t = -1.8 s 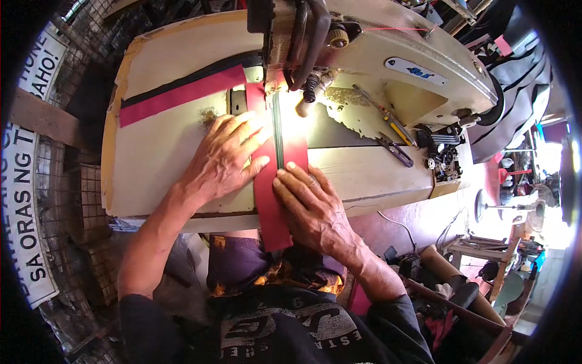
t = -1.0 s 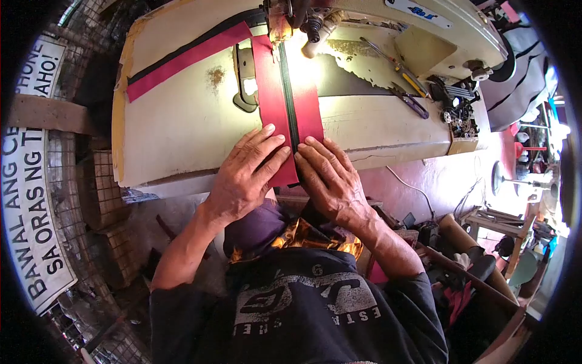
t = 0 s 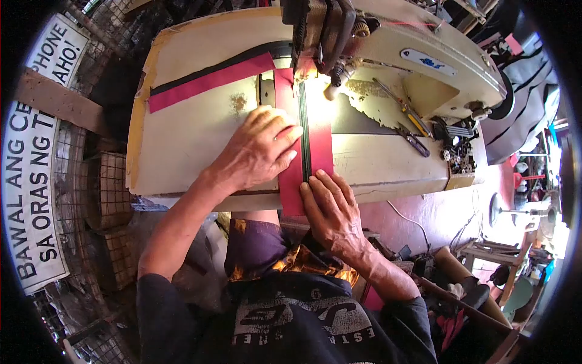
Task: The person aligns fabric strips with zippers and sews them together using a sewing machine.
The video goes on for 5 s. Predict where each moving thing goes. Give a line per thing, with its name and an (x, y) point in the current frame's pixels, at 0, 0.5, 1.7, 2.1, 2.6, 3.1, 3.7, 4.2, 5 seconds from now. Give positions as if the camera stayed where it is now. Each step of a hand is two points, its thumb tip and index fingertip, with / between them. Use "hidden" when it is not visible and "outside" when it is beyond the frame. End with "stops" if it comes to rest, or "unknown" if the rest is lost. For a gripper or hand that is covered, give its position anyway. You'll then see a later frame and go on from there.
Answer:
red fabric panel with black center zipper: (305, 141) (305, 122) (304, 105) (303, 105) (303, 103) (303, 102) (302, 95) (298, 92) (285, 65)
left hand: (290, 150)/(301, 129) (298, 157)/(301, 126) (290, 170)/(297, 147) (284, 169)/(296, 157) (282, 172)/(296, 158) (284, 170)/(296, 156) (288, 179)/(296, 160) (293, 186)/(295, 154) (292, 145)/(292, 112)
right hand: (312, 216)/(306, 184) (318, 200)/(309, 174) (311, 175)/(313, 156) (312, 173)/(315, 159) (309, 183)/(313, 159) unknown

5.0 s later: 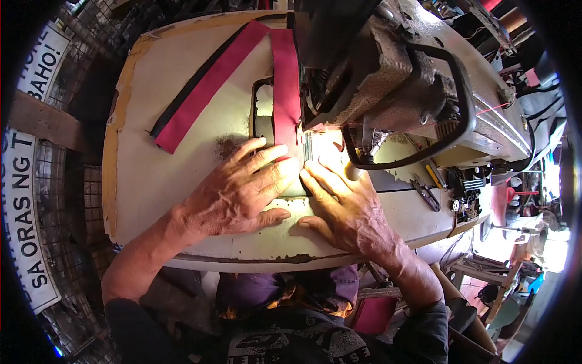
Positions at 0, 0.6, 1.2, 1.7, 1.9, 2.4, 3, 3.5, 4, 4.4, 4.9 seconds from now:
red fabric panel with black center zipper: (290, 102) (288, 74) (289, 69) (289, 67) (289, 65) (280, 74) (284, 71) (216, 131) (214, 138) (215, 138) (214, 122)
left hand: (294, 218)/(295, 169) (282, 188)/(292, 143) (281, 184)/(294, 139) (283, 180)/(291, 132) (287, 180)/(291, 132) (265, 124)/(279, 98) (291, 95)/(286, 71) (221, 156)/(200, 123) (273, 180)/(291, 158) (278, 189)/(293, 159) (285, 170)/(291, 136)
right hand: (299, 224)/(305, 173) (351, 216)/(370, 170) (517, 100)/(515, 92) (519, 106)/(516, 87) (526, 132)/(527, 113) (508, 154)/(520, 156) (519, 159)/(519, 155) (518, 155)/(518, 152) (508, 194)/(516, 186) (450, 196)/(468, 186) (452, 196)/(470, 186)

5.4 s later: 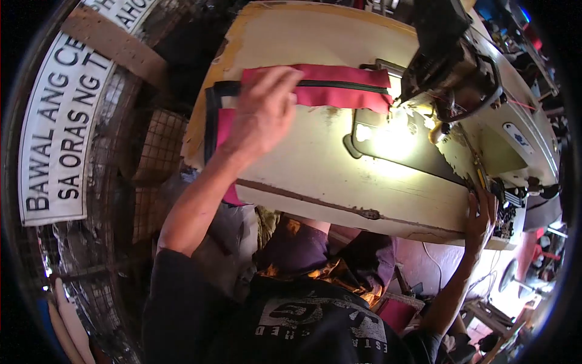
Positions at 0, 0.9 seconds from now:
red fabric panel with black center zipper: (318, 85) (296, 83)
left hand: (290, 97)/(298, 72) (216, 110)/(217, 99)
right hand: (475, 196)/(480, 185) (252, 112)/(247, 93)

